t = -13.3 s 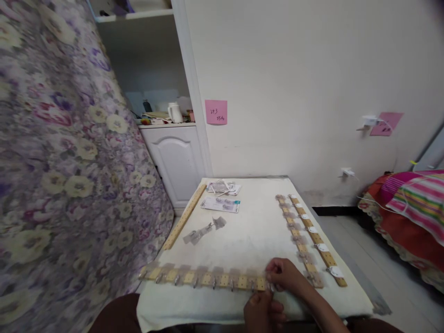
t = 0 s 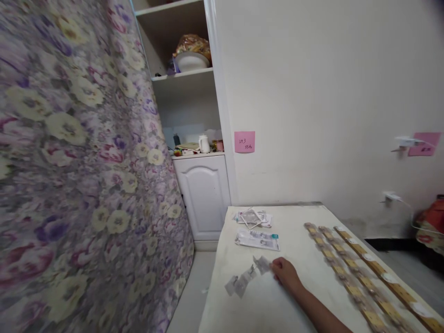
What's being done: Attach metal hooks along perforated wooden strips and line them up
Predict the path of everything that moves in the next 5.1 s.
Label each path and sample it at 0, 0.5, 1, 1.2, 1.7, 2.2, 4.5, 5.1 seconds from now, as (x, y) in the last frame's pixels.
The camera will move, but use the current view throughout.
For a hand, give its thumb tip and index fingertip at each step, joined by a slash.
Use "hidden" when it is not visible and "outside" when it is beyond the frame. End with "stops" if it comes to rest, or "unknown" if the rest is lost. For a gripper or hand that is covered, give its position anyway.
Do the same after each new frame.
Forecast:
metal hook with clear adhesive pad: (264, 265) (278, 273) (280, 316) (280, 324) (277, 324) (278, 332) outside outside
right hand: (273, 265)/(274, 268) (286, 272)/(287, 277) (295, 320)/(299, 332) (293, 329)/outside (287, 332)/outside outside outside outside

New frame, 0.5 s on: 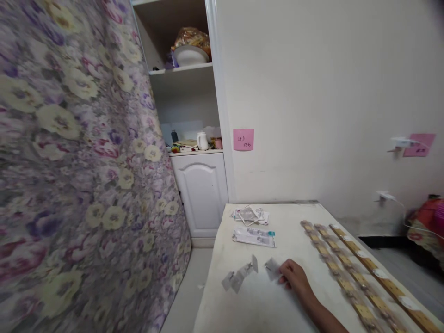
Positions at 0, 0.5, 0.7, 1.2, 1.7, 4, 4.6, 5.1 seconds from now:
metal hook with clear adhesive pad: (273, 268) (274, 310) (273, 317) (271, 318) (271, 325) outside outside outside
right hand: (280, 268)/(282, 272) (288, 313)/(292, 326) (287, 322)/(290, 332) (280, 325)/outside outside outside outside outside

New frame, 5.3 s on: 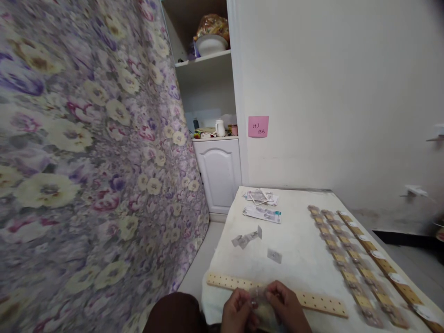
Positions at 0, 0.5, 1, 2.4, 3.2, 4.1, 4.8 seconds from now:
metal hook with clear adhesive pad: (256, 298) (250, 301) (243, 299) (210, 286) (210, 284) stops
left hand: (254, 297)/(249, 302) (246, 299)/(245, 307) (240, 300)/(239, 309) (207, 284)/(207, 294) (207, 283)/(207, 294) (207, 283)/(207, 295) (202, 282)/(206, 291)
right hand: (264, 292)/(268, 300) (256, 294)/(258, 299) (251, 289)/(248, 291) (215, 274)/(212, 275) (215, 274)/(212, 274) (214, 279)/(212, 274) (223, 274)/(217, 272)

